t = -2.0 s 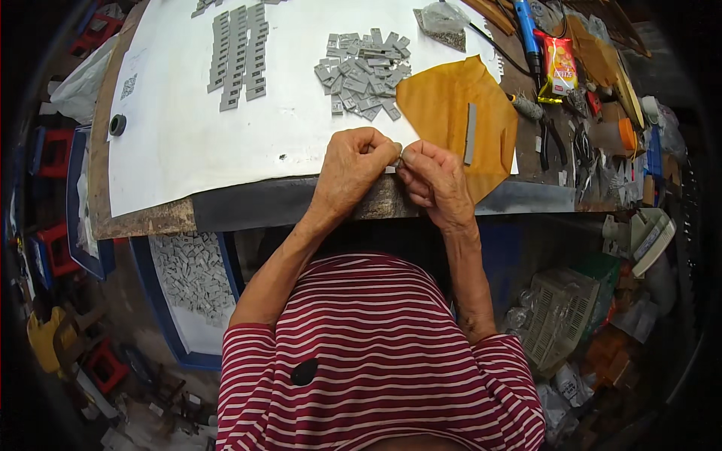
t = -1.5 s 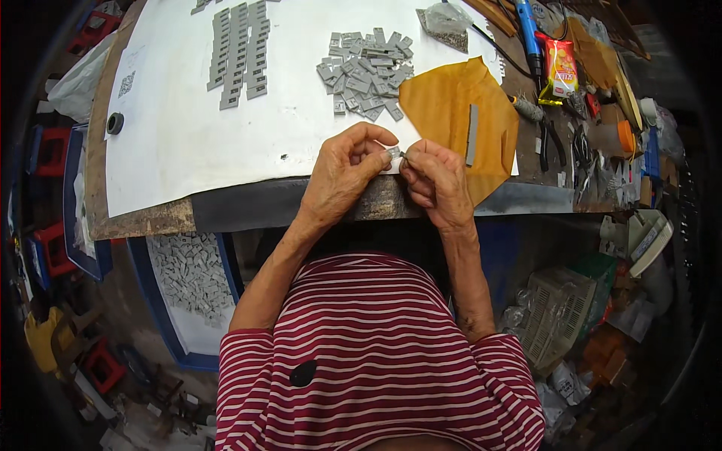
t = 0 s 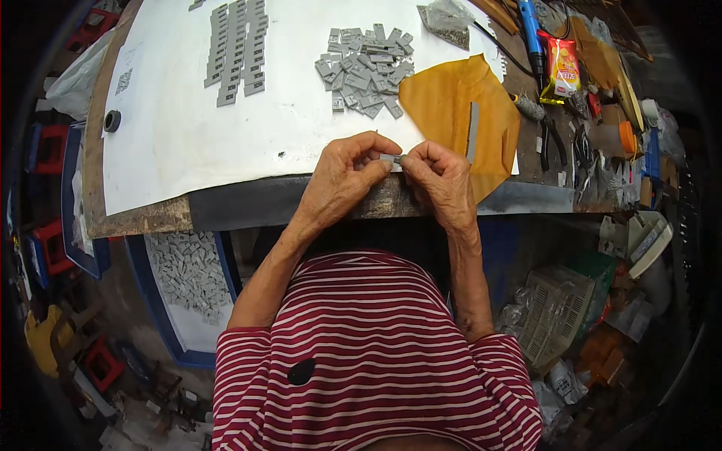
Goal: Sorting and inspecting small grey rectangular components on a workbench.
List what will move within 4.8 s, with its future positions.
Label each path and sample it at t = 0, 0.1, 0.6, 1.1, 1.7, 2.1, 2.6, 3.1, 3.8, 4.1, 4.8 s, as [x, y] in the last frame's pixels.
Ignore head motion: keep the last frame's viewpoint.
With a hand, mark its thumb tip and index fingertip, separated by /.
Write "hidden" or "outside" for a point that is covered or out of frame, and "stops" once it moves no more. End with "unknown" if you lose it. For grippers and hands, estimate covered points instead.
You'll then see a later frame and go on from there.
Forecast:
small grey rectangular component: [389, 160] [389, 160] [390, 162] [393, 156] [306, 128] [238, 120] [213, 110] [218, 91] [210, 91] stops
left hand: [386, 165]/[395, 157] [386, 165]/[396, 156] [388, 167]/[395, 153] [390, 163]/[391, 148] [306, 138]/[302, 124] [235, 126]/[230, 118] [209, 116]/[207, 108] [211, 97]/[210, 91] [267, 94]/[270, 84] [319, 71]/[329, 56] [310, 88]/[310, 75]
right hand: [404, 160]/[408, 169] [404, 159]/[407, 167] [401, 156]/[398, 159] [409, 146]/[401, 151] [406, 154]/[396, 156] [400, 157]/[392, 157] [401, 160]/[393, 160] [400, 161]/[392, 160] [397, 161]/[389, 161] [405, 168]/[397, 167] [484, 136]/[475, 130]

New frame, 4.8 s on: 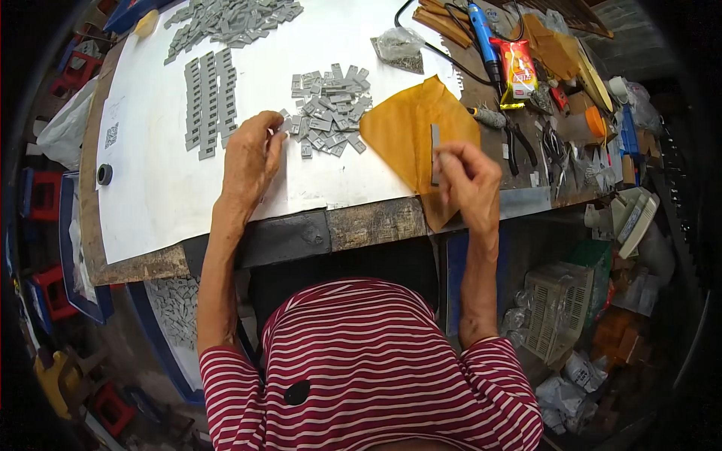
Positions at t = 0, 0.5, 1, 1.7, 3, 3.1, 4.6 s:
small grey rectangular component: hidden [318, 153] [330, 159] [344, 172] [353, 179] [354, 179] [345, 179]
tiny metal clip: hidden hidden hidden hidden [431, 131] [432, 130] [364, 183]
left hand: [278, 136]/[277, 123] [316, 165]/[315, 149] [328, 170]/[327, 154] [344, 183]/[346, 165] [352, 189]/[354, 171] [353, 189]/[355, 171] [340, 171]/[341, 170]
right hand: [442, 156]/[434, 152] [442, 127]/[441, 122] [440, 126]/[440, 122] [443, 124]/[443, 126] [444, 134]/[440, 134] [442, 136]/[437, 136] [368, 180]/[367, 181]

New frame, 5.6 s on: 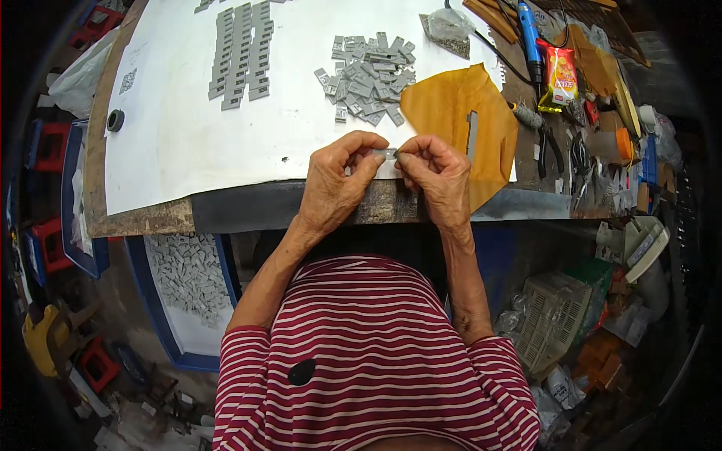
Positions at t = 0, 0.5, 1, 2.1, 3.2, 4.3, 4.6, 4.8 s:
small grey rectangular component: [385, 154] [383, 166] [386, 171] [385, 172] [391, 168] [387, 163] [384, 161] [374, 162]
left hand: [379, 160]/[381, 150] [377, 158]/[385, 157] [384, 163]/[390, 162] [383, 165]/[386, 156] [386, 157]/[392, 163] [388, 167]/[393, 162] [380, 169]/[385, 151] [370, 169]/[374, 153]
right hand: [401, 157]/[401, 153] [395, 165]/[395, 156] [397, 170]/[394, 156] [399, 172]/[397, 164] [403, 162]/[399, 159] [406, 159]/[405, 157] stops

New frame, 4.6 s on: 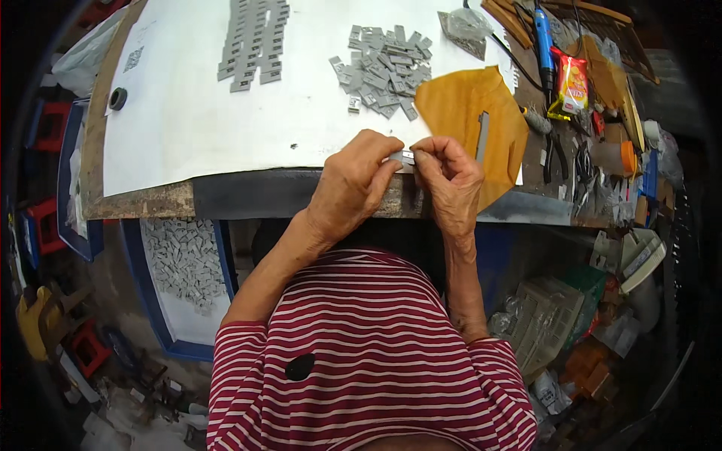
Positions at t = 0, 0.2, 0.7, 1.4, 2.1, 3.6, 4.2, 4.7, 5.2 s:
small grey rectangular component: [402, 157] [392, 157] [247, 107] [217, 101] [226, 83] stops
small grey rectangular component: hidden hidden hidden hidden hidden [347, 85] [362, 131] stops
left hand: [394, 164]/[400, 147] [384, 163]/[389, 148] [254, 115]/[250, 104] [224, 104]/[222, 95] [226, 87]/[226, 80] [348, 91]/[346, 83] [364, 138]/[366, 121] stops
right hand: [419, 154]/[417, 151] [418, 152]/[409, 148] [419, 158]/[412, 149] [419, 164]/[412, 156] [419, 170]/[412, 163] [500, 142]/[497, 138] [494, 119]/[494, 115] [495, 111]/[497, 109] [489, 112]/[496, 112]

